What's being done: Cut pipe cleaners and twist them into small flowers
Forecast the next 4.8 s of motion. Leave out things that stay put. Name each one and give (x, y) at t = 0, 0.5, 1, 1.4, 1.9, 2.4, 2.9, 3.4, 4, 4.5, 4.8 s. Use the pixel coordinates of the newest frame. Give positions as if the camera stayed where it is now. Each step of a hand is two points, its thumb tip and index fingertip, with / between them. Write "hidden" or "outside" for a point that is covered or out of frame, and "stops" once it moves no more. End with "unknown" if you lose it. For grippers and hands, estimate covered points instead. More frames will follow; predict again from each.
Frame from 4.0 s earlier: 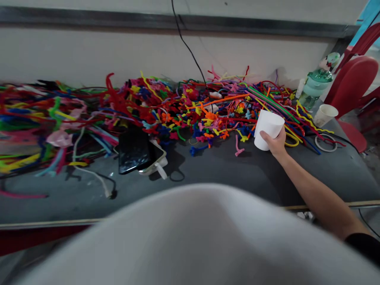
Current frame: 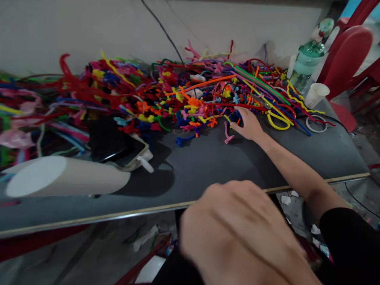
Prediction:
white tissue piece: hidden hidden (270, 113) (258, 126) hidden hidden hidden hidden hidden hidden hidden
right hand: (229, 123)/(231, 108) (229, 123)/(230, 109) (256, 98)/(240, 107) (265, 102)/(262, 116) (347, 185)/(341, 189) (296, 147)/(292, 145) (243, 124)/(239, 125) (247, 119)/(241, 114) (256, 113)/(248, 103) (244, 124)/(240, 114) (247, 116)/(245, 101)

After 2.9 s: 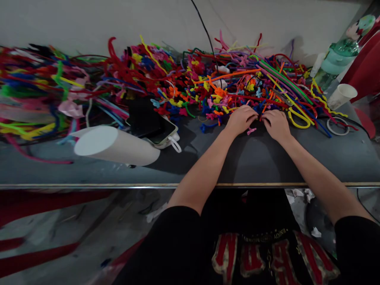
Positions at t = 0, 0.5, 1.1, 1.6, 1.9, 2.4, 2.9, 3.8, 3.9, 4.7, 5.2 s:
pink pipe cleaner flower: (251, 131) (251, 131) (251, 131) (251, 131) (251, 131) (251, 131) (251, 131) (251, 131) (251, 131) (262, 117) (267, 112)
left hand: (257, 117)/(258, 118) (246, 100)/(252, 101) (254, 115)/(253, 109) (251, 114)/(255, 111) (245, 108)/(249, 99) (248, 112)/(250, 105) (253, 105)/(253, 99) (258, 120)/(260, 109) (256, 117)/(259, 109) (259, 120)/(258, 122) (268, 115)/(271, 116)
right hand: (264, 119)/(259, 119) (269, 115)/(264, 108) (278, 110)/(271, 99) (264, 119)/(261, 109) (269, 112)/(269, 96) (273, 112)/(269, 103) (276, 107)/(271, 103) (291, 100)/(286, 98) (293, 99)/(287, 99) (280, 105)/(276, 107) (269, 111)/(267, 106)

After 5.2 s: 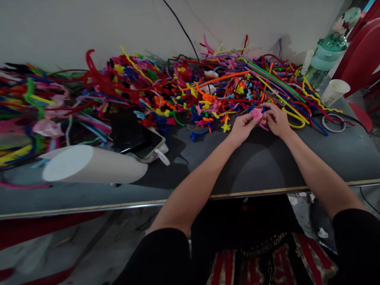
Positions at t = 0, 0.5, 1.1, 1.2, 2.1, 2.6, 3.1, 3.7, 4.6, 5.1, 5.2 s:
left hand: (261, 117)/(264, 118) (251, 118)/(255, 121) (255, 111)/(254, 111) (255, 111)/(254, 113) (257, 116)/(252, 121) (256, 115)/(253, 113) (253, 116)/(253, 114) (258, 119)/(254, 122) (257, 124)/(255, 126) (257, 120)/(257, 119) (258, 119)/(259, 118)
right hand: (262, 112)/(259, 108) (258, 115)/(258, 115) (255, 114)/(253, 115) (255, 115)/(253, 114) (255, 119)/(256, 121) (259, 116)/(255, 115) (257, 111)/(255, 114) (254, 112)/(257, 121) (256, 119)/(261, 125) (260, 111)/(263, 123) (261, 110)/(262, 122)

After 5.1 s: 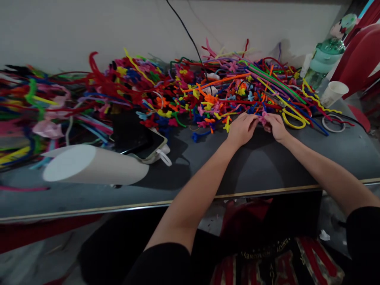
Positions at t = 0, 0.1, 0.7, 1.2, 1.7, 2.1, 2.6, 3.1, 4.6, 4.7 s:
left hand: (258, 121)/(258, 120) (258, 120)/(260, 119) (255, 117)/(255, 119) (256, 116)/(256, 118) (255, 122)/(254, 122) (254, 125)/(255, 128) (257, 118)/(257, 121) (261, 125)/(255, 126) (255, 119)/(256, 117) (254, 118)/(255, 118)
right hand: (261, 112)/(263, 124) (262, 112)/(263, 123) (255, 119)/(258, 128) (255, 124)/(258, 131) (258, 119)/(260, 126) (258, 122)/(261, 128) (259, 115)/(259, 123) (256, 124)/(261, 131) (259, 118)/(256, 117) (259, 118)/(256, 118)

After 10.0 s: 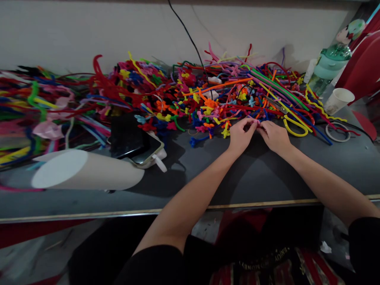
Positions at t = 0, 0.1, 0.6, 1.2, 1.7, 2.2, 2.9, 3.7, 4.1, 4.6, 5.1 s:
right hand: (257, 127)/(258, 129) (258, 128)/(258, 130) (260, 130)/(257, 134) (258, 125)/(257, 126) (258, 125)/(258, 126) (259, 123)/(258, 125) (259, 130)/(259, 129) (259, 124)/(261, 128) (263, 119)/(262, 127) (262, 122)/(261, 126) (262, 123)/(262, 128)

